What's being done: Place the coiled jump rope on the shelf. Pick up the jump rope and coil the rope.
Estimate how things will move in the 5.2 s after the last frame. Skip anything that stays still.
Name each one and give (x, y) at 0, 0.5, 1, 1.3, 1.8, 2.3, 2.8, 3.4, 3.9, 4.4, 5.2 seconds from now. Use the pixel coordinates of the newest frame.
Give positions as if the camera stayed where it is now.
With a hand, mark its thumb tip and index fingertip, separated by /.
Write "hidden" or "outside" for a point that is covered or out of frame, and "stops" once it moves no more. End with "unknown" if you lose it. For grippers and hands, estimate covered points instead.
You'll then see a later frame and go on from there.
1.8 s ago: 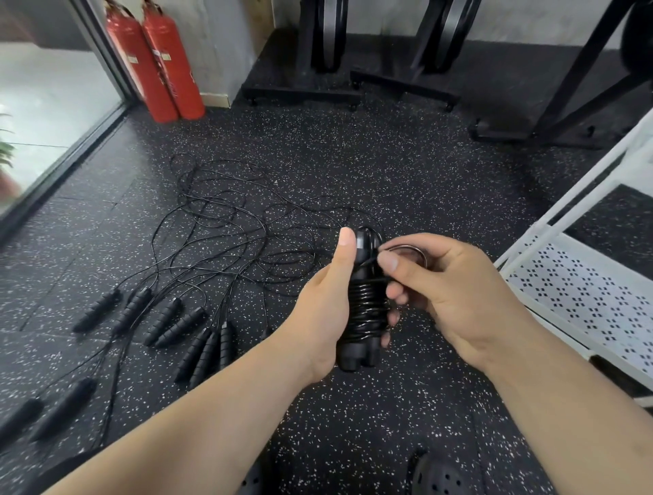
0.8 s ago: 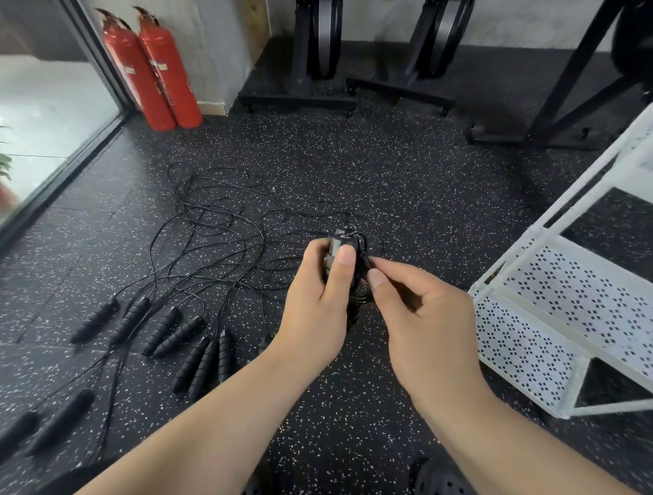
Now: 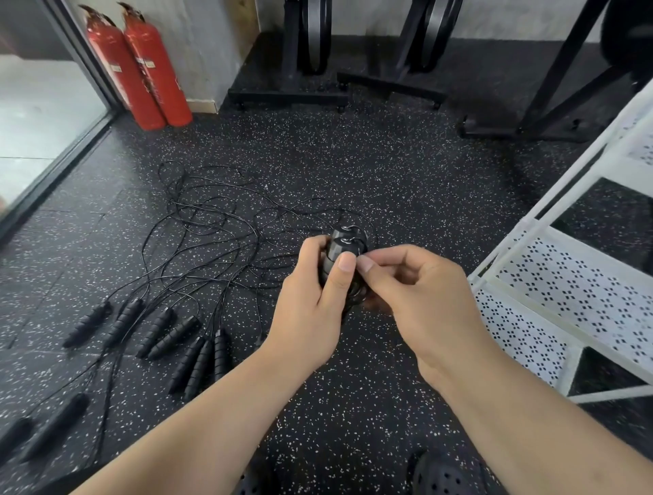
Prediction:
black jump rope with foam handles: (348, 269) (352, 272) (347, 297) (332, 284) (355, 292) (397, 309) (607, 336) outside outside outside outside
left hand: (344, 248)/(345, 250) (344, 251)/(354, 249) (320, 228)/(378, 286) (314, 218)/(350, 260) (363, 225)/(378, 265) (390, 271)/(403, 265) (556, 309)/(556, 331) outside outside outside outside
right hand: (363, 262)/(362, 263) (364, 251)/(351, 239) (372, 238)/(372, 266) (361, 250)/(375, 280) (405, 231)/(421, 257) (437, 238)/(403, 263) (629, 227)/(550, 249) outside outside outside outside

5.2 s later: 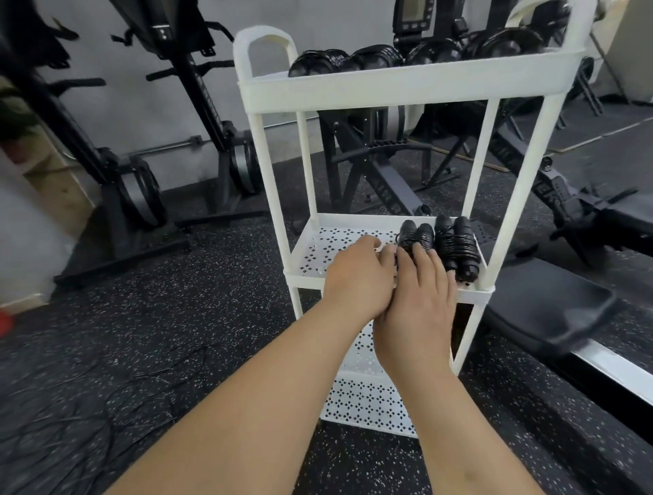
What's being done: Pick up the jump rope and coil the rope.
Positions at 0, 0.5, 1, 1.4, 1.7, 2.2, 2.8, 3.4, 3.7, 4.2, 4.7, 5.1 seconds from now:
black jump rope with foam handles: (415, 243) (399, 266) hidden hidden hidden hidden hidden hidden hidden hidden hidden hidden
left hand: (387, 242)/(379, 246) (205, 376)/(205, 357) outside outside outside outside outside outside outside outside outside outside
right hand: (393, 296)/(405, 252) (237, 377)/(238, 340) outside/(81, 494) outside outside outside outside outside outside (88, 478)/(38, 442) (116, 485)/(118, 486) (125, 446)/(149, 465)

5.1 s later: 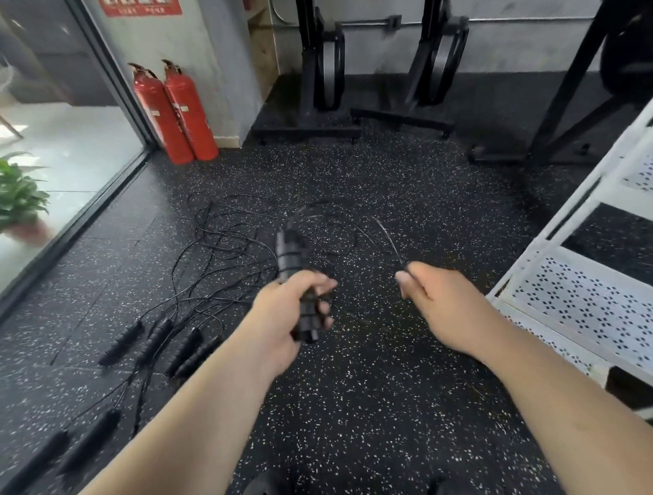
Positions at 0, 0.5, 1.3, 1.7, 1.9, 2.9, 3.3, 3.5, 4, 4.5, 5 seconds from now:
black jump rope with foam handles: (299, 286) (262, 262) (266, 259) (324, 278) (263, 256) (340, 288) (313, 271) (310, 269) (304, 272) (295, 269) (214, 251)
left hand: (327, 282)/(320, 277) (286, 250)/(284, 247) (288, 243)/(294, 238) (343, 266)/(354, 260) (283, 240)/(288, 232) (362, 277)/(381, 268) (327, 254)/(343, 242) (322, 249)/(340, 237) (317, 254)/(330, 243) (305, 249)/(316, 237) (223, 232)/(227, 220)
right hand: (397, 273)/(408, 299) (375, 296)/(385, 319) (390, 279)/(393, 302) (374, 295)/(376, 312) (387, 289)/(390, 309) (376, 297)/(389, 313) (388, 289)/(381, 273) (406, 272)/(425, 244) (404, 263)/(394, 252) (353, 303)/(353, 294) (406, 319)/(409, 326)

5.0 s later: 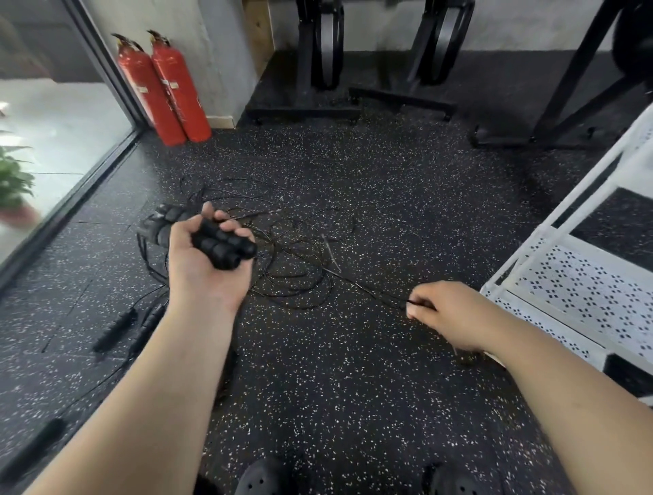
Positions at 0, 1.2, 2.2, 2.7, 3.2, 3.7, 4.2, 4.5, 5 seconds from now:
black jump rope with foam handles: (204, 237) (347, 271) (266, 242) (334, 273) (362, 282) (336, 271) (333, 271) (343, 266) (369, 295)
left hand: (213, 216)/(217, 204) (361, 258)/(380, 244) (279, 229)/(284, 220) (339, 294)/(335, 287) (362, 300)/(358, 276) (364, 252)/(357, 266) (335, 235)/(367, 260) (337, 231)/(376, 258) (371, 316)/(357, 261)
right hand: (408, 308)/(411, 315) (374, 274)/(364, 280) (410, 282)/(408, 301) (431, 274)/(431, 283) (404, 246)/(379, 247) (393, 247)/(378, 253) (346, 282)/(356, 257) (351, 273)/(356, 266) (384, 259)/(379, 300)

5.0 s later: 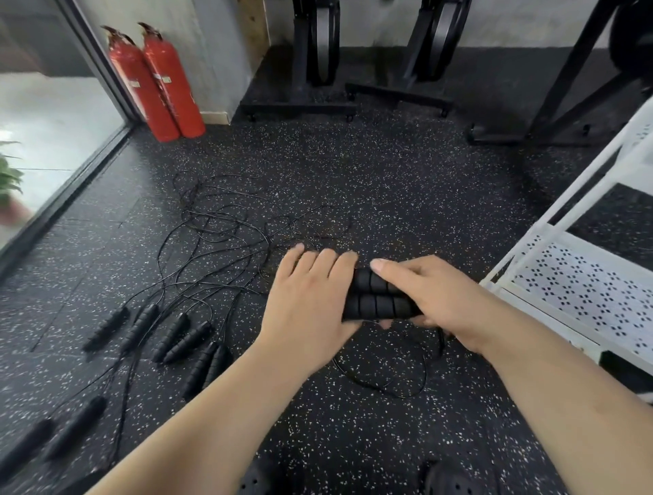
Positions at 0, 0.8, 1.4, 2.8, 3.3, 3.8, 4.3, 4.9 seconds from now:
black jump rope with foam handles: (362, 294) (368, 296) (324, 275) (326, 282) (368, 316) (382, 308) (341, 269) (368, 318)
left hand: (365, 316)/(351, 260) (369, 311)/(353, 272) (316, 288)/(300, 268) (308, 293)/(303, 274) (351, 321)/(355, 293) (364, 315)/(375, 284) (334, 282)/(319, 265) (354, 319)/(355, 294)
right hand: (378, 257)/(373, 299) (368, 258)/(387, 286) (373, 294)/(369, 300) (349, 316)/(358, 333) (387, 293)/(382, 289) (397, 270)/(392, 280) (363, 285)/(367, 319) (380, 303)/(381, 299)

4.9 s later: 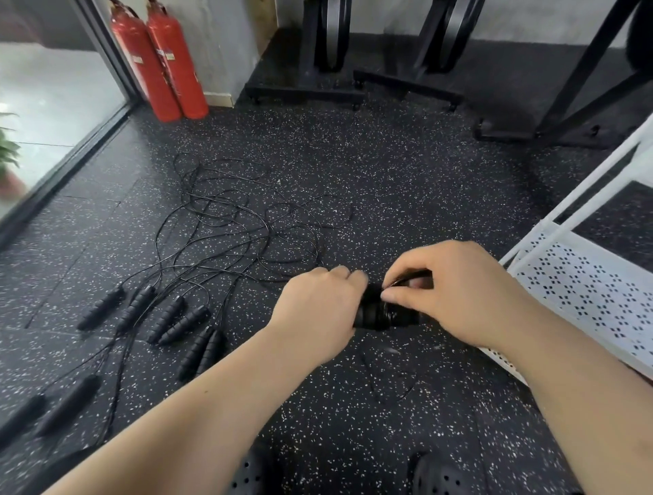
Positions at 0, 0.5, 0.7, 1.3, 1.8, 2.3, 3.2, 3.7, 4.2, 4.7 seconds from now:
black jump rope with foam handles: (369, 307) (401, 319) (393, 303) (346, 263) (365, 293) (402, 315) (341, 266) (397, 315) (394, 275) (337, 260)
left hand: (355, 308)/(357, 282) (385, 339)/(391, 296) (390, 327)/(392, 282) (337, 286)/(334, 250) (344, 305)/(359, 265) (378, 328)/(394, 285) (327, 288)/(319, 252) (374, 327)/(387, 283) (390, 314)/(379, 256) (344, 286)/(327, 249)
right hand: (383, 292)/(385, 288) (406, 278)/(408, 284) (392, 256)/(389, 280) (364, 298)/(362, 321) (385, 276)/(386, 274) (412, 277)/(413, 281) (364, 299)/(375, 315) (398, 273)/(408, 276) (415, 289)/(405, 291) (376, 295)/(379, 308)

